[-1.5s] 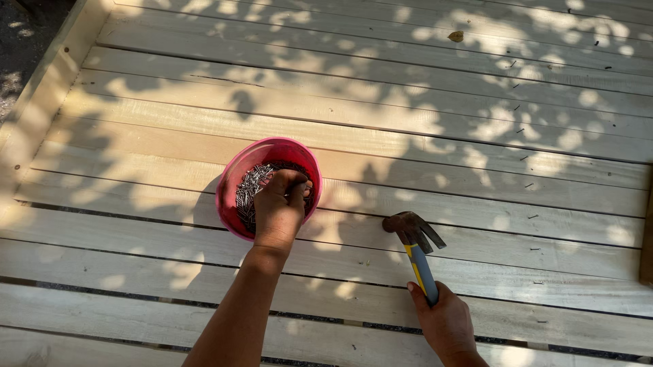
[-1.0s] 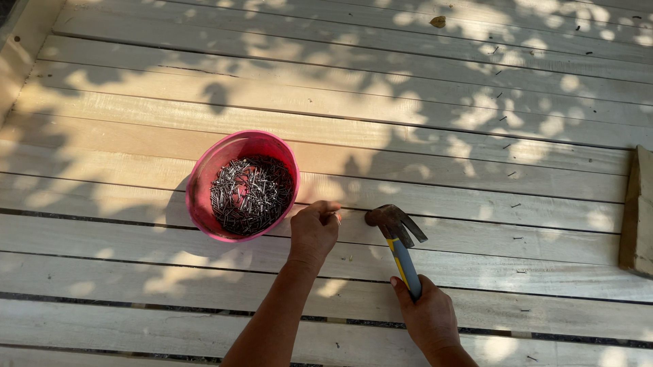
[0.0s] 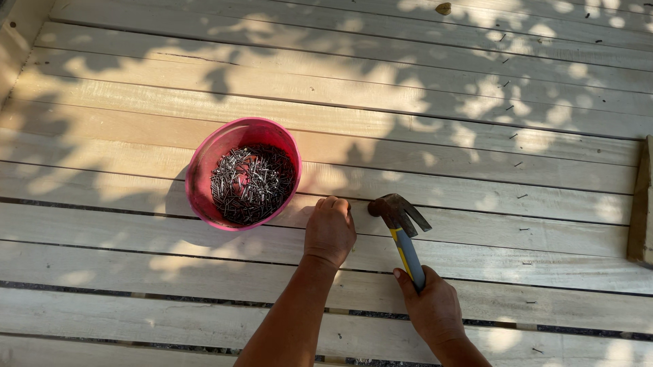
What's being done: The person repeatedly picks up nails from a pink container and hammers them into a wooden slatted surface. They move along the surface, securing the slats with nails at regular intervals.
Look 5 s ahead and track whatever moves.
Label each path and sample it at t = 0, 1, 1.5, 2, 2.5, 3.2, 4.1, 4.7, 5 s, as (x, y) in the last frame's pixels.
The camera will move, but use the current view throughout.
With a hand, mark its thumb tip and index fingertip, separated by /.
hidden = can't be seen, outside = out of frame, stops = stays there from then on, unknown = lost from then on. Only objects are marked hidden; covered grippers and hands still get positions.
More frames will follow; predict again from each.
pink container of nails: (244, 174) (244, 174) (246, 173) (225, 142) stops
claw hammer with gray and yellow handle: (405, 246) (390, 243) (391, 236) (398, 239) (403, 210) (408, 217) (399, 218) stops
small metal nail: hidden hidden hidden hidden hidden (259, 147) (278, 137) (349, 181) (353, 182)
left hand: (347, 213)/(346, 211) (348, 212)/(350, 213) (305, 203)/(288, 181) (282, 145)/(274, 150) (257, 161)/(262, 159) (255, 154)/(259, 149) (279, 147)/(279, 143) (347, 185)/(347, 187) (342, 193)/(349, 187)
right hand: (394, 271)/(411, 291) (385, 274)/(400, 287) (387, 270)/(411, 290) (389, 267)/(409, 280) (392, 237)/(407, 260) (397, 237)/(410, 263) (390, 241)/(404, 263) (387, 244)/(401, 270) (387, 246)/(402, 268)

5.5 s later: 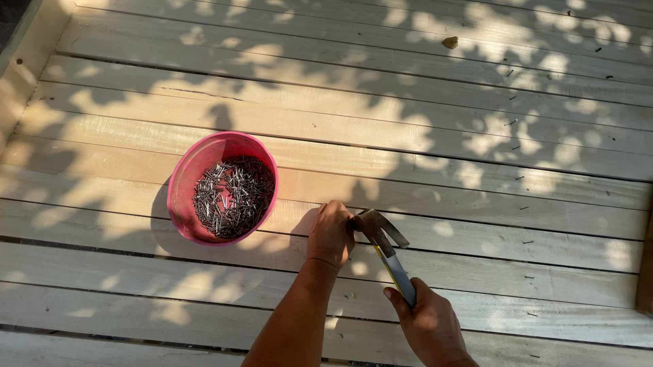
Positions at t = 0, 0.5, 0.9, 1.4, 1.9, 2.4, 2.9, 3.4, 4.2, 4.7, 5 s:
claw hammer with gray and yellow handle: (391, 261) (394, 246) (392, 246) (400, 242) (415, 233) (414, 234) (411, 239) (409, 242) (393, 220) stops
small metal nail: hidden hidden hidden hidden (251, 177) (257, 166) (350, 185) (356, 188) hidden hidden hidden
left hand: (350, 219)/(350, 223) (270, 180)/(273, 171) (263, 189)/(264, 184) (264, 190)/(263, 184) (255, 177)/(261, 175) (258, 173)/(262, 162) (354, 186)/(352, 185) (355, 190)/(356, 190) (351, 191)/(353, 195) (268, 162)/(268, 153) (265, 171)/(252, 151)
right hand: (387, 291)/(403, 308) (387, 278)/(401, 289) (385, 275)/(401, 292) (394, 271)/(412, 290) (404, 258)/(418, 276) (403, 258)/(419, 277) (400, 262)/(415, 282) (399, 266)/(414, 286) (385, 248)/(400, 261) (382, 241)/(394, 256) (383, 246)/(398, 262)

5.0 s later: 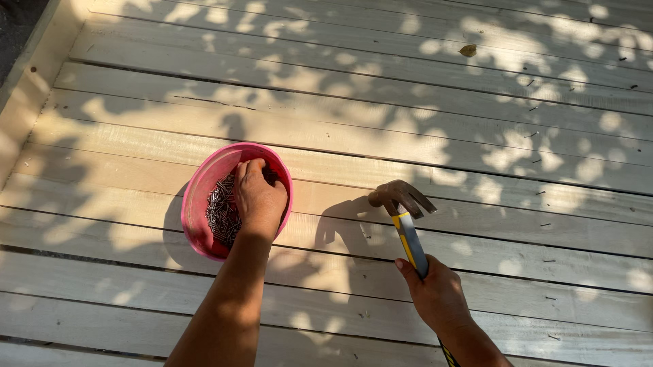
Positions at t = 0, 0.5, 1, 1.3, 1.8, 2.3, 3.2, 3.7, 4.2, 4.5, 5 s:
pink container of nails: (237, 202) (240, 168) stops
claw hammer with gray and yellow handle: (408, 230) (427, 211) (429, 217) (430, 220) (432, 221) (431, 220) (425, 218) (423, 219) (424, 226) (424, 228) (419, 216)
small metal nail: hidden hidden hidden hidden (280, 157) (273, 165) (261, 179) (312, 138) (366, 178) (371, 181) (370, 182)
left hand: (277, 181)/(264, 160) (278, 169)/(274, 154) (287, 158)/(289, 156) (284, 155)/(286, 152) (279, 160)/(281, 157) (272, 181)/(277, 173) (258, 179)/(256, 170) (309, 141)/(310, 134) (367, 178)/(367, 178) (369, 180)/(369, 182) (369, 184)/(368, 186)
right hand: (397, 260)/(412, 277) (415, 234)/(428, 256) (417, 239)/(429, 258) (418, 240)/(431, 259) (421, 243)/(434, 262) (420, 242)/(433, 264) (414, 243)/(429, 261) (413, 243)/(426, 262) (414, 250)/(427, 268) (415, 251)/(427, 268) (410, 242)/(420, 253)

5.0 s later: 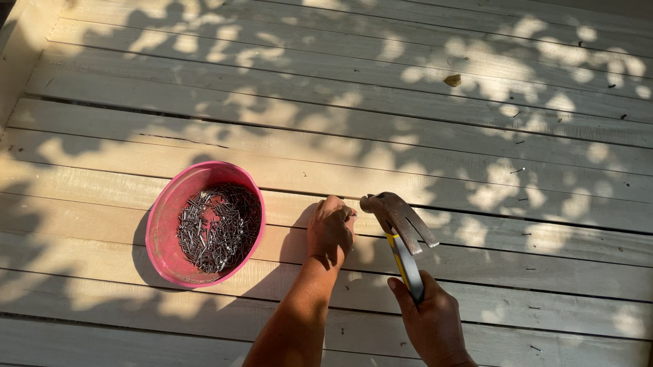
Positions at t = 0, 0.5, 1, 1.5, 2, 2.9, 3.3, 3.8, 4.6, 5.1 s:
pink container of nails: (206, 224) (206, 224) (221, 189) (231, 159) stops
claw hammer with gray and yellow handle: (402, 253) (403, 248) (386, 241) (403, 218) (405, 221) (405, 223) (404, 225) (401, 227) (403, 227) (392, 216)
small metal nail: hidden hidden hidden hidden (248, 167) (258, 164) (322, 169) (350, 180) (355, 183) (356, 183)
left hand: (352, 216)/(351, 218) (313, 210)/(299, 182) (279, 182)/(274, 168) (266, 173)/(270, 163) (264, 157)/(263, 157) (260, 165)/(261, 150) (325, 171)/(328, 164) (352, 179)/(353, 178) (355, 182)/(355, 182) (355, 186)/(355, 185)
right hand: (392, 283)/(403, 291) (393, 276)/(406, 292) (381, 272)/(394, 288) (393, 244)/(407, 255) (394, 246)/(406, 259) (394, 247)/(408, 261) (394, 250)/(407, 264) (393, 254)/(405, 269) (394, 252)/(407, 262) (383, 244)/(394, 255)

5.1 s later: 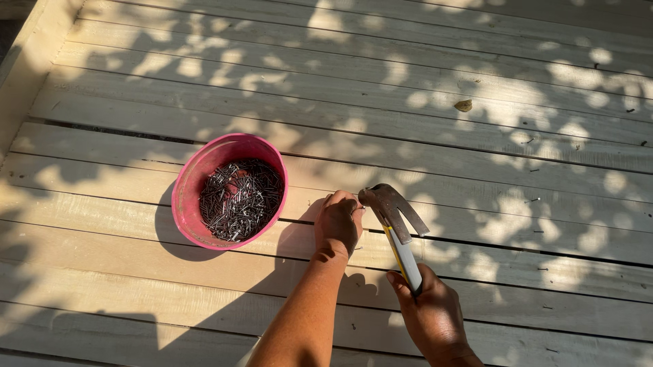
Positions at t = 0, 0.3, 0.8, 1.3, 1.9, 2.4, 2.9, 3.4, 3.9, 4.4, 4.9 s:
claw hammer with gray and yellow handle: (399, 245) (402, 235) (406, 231) (409, 245) (418, 226) (418, 225) (417, 228) (412, 233) (411, 235) (410, 228) (402, 212)
small metal nail: hidden hidden hidden hidden hidden (271, 185) (261, 179) (358, 179) stops
left hand: (360, 210)/(360, 209) (355, 210)/(358, 205) (267, 181)/(260, 166) (273, 192)/(274, 185) (274, 185)/(272, 188) (268, 178)/(267, 178) (268, 179)/(259, 166) (358, 178)/(358, 176) (361, 182)/(361, 180) (368, 182)/(365, 179) (352, 182)/(356, 178)
right hand: (390, 275)/(400, 285) (390, 270)/(404, 284) (397, 267)/(408, 279) (398, 271)/(412, 279) (407, 253)/(419, 272) (408, 252)/(421, 270) (406, 256)/(418, 274) (403, 259)/(418, 276) (402, 262)/(416, 281) (402, 258)/(415, 273) (393, 243)/(410, 261)

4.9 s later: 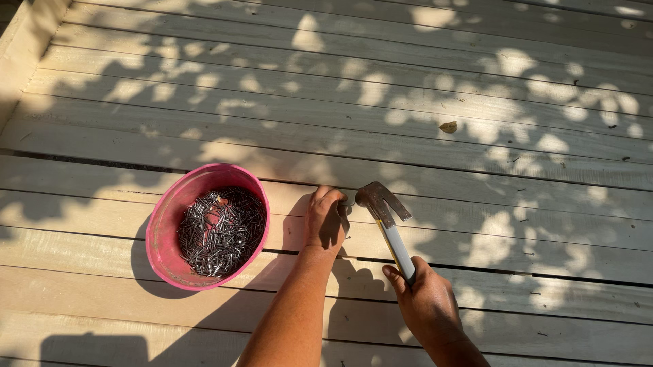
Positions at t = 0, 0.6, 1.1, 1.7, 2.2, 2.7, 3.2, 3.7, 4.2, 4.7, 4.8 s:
pink container of nails: (208, 226) (208, 226) (208, 226) (208, 226) (208, 226) (208, 226) (208, 226) (208, 226) (227, 223) (91, 323) (38, 351)
claw hammer with gray and yellow handle: (391, 236) (394, 224) (394, 229) (410, 256) (412, 253) (415, 248) (422, 241) (359, 285) (285, 349) outside outside
small metal nail: (348, 205) (332, 208) (334, 209) (349, 213) (363, 217) stops
small metal nail: hidden hidden hidden hidden hidden (250, 211) (203, 241) (206, 239) hidden hidden hidden
left hand: (340, 204)/(343, 199) (327, 202)/(328, 202) (327, 201)/(330, 203) (302, 208)/(306, 199) (262, 230)/(261, 218) (251, 217)/(255, 209) (207, 241)/(201, 240) (207, 241)/(208, 236) (248, 273)/(254, 276) (146, 347)/(147, 349) (112, 364)/(111, 365)
right hand: (383, 268)/(402, 286) (383, 260)/(398, 272) (379, 258)/(388, 267) (397, 284)/(411, 298) (400, 282)/(414, 299) (403, 276)/(418, 296) (410, 270)/(426, 289) (342, 322)/(364, 337) outside outside outside

